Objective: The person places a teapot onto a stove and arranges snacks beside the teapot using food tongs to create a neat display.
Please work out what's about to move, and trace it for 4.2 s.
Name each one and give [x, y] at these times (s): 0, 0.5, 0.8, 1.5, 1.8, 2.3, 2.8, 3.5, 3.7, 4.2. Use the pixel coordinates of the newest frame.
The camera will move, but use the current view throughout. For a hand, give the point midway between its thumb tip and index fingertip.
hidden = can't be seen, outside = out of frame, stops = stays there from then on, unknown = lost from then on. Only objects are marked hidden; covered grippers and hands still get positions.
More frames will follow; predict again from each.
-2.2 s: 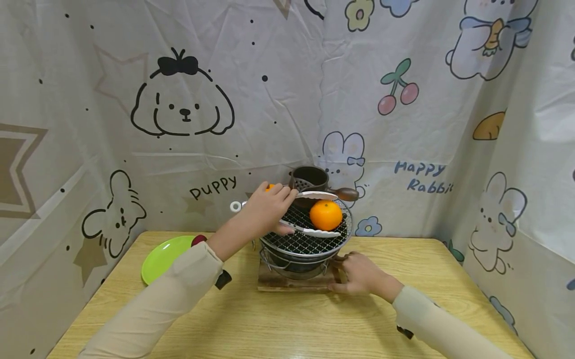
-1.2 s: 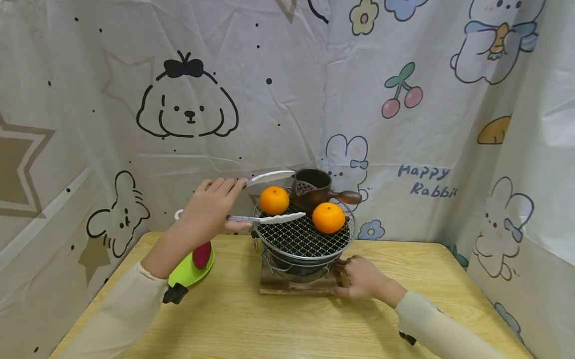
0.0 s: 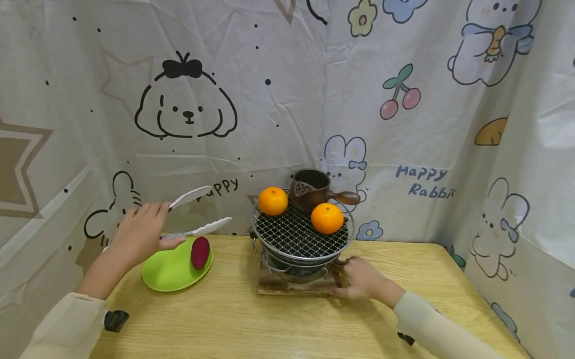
white-tipped metal food tongs: [175, 235] [165, 254] [164, 261] [164, 267] [163, 267] [161, 267] [157, 266] stops
purple sweet potato: [200, 252] [200, 252] [200, 252] [200, 252] [200, 250] [193, 249] [187, 249] [184, 250] stops
left hand: [179, 221] [171, 241] [171, 248] [172, 256] [172, 256] [169, 257] [164, 256] [162, 256] stops

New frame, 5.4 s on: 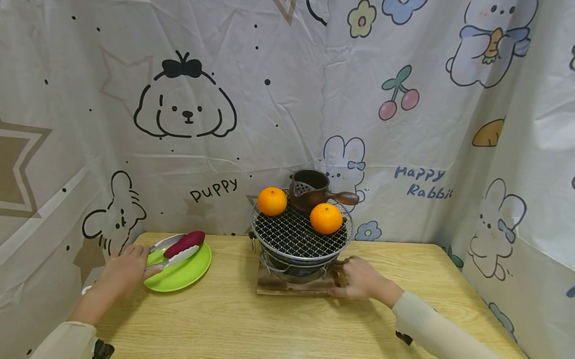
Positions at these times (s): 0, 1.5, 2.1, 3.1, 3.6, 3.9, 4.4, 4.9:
white-tipped metal food tongs: [153, 264] [169, 243] [173, 236] [187, 224] [197, 221] [209, 223] [222, 223] [229, 226]
purple sweet potato: [184, 244] [209, 213] [216, 205] [233, 192] [247, 190] [259, 195] [274, 201] [280, 207]
left hand: [159, 256] [179, 232] [181, 224] [195, 212] [207, 208] [219, 208] [233, 210] [239, 214]

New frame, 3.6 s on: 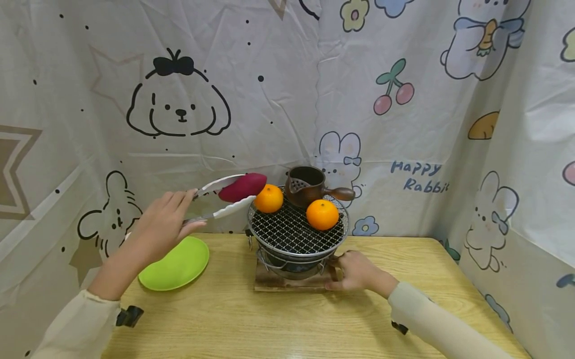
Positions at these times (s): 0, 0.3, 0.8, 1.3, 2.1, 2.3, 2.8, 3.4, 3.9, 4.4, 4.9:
white-tipped metal food tongs: [192, 220] [204, 222] [218, 222] [225, 224] [230, 227] [231, 228] [232, 229] stops
purple sweet potato: [243, 187] [255, 193] [269, 198] [276, 205] [280, 210] [280, 212] [281, 214] stops
left hand: [202, 206] [214, 207] [229, 208] [235, 212] [241, 216] [242, 216] [243, 218] stops

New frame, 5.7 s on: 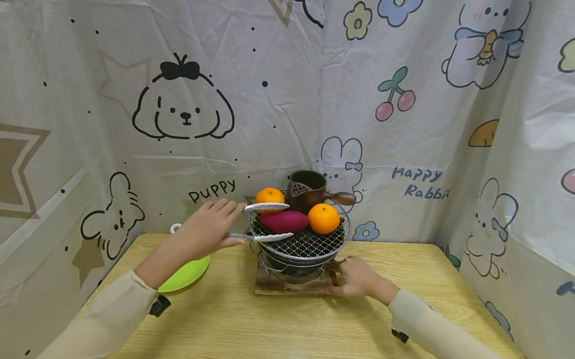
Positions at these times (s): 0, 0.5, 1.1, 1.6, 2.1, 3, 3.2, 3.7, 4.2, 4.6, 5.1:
white-tipped metal food tongs: [235, 235] [233, 235] [231, 236] [227, 237] [223, 237] [209, 225] [206, 223] [203, 222] [203, 227] [204, 229] [206, 231]
left hand: [245, 222] [244, 222] [242, 222] [237, 223] [233, 222] [213, 205] [208, 206] [204, 206] [203, 211] [203, 215] [204, 220]

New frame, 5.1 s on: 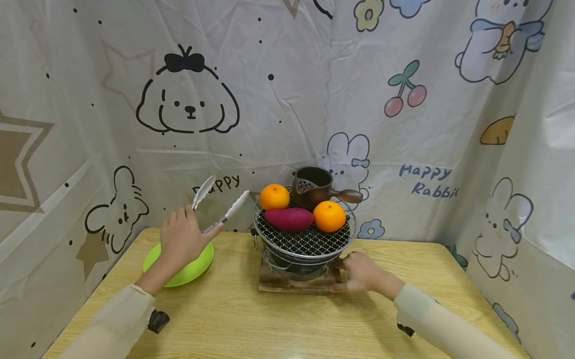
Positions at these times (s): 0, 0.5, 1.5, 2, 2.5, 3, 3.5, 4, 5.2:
white-tipped metal food tongs: [210, 227] [214, 232] [222, 241] [223, 244] [225, 246] [226, 252] [228, 256] [229, 259] [231, 262]
left hand: [208, 216] [217, 230] [227, 237] [229, 239] [231, 241] [231, 243] [233, 250] [234, 253] [235, 257]

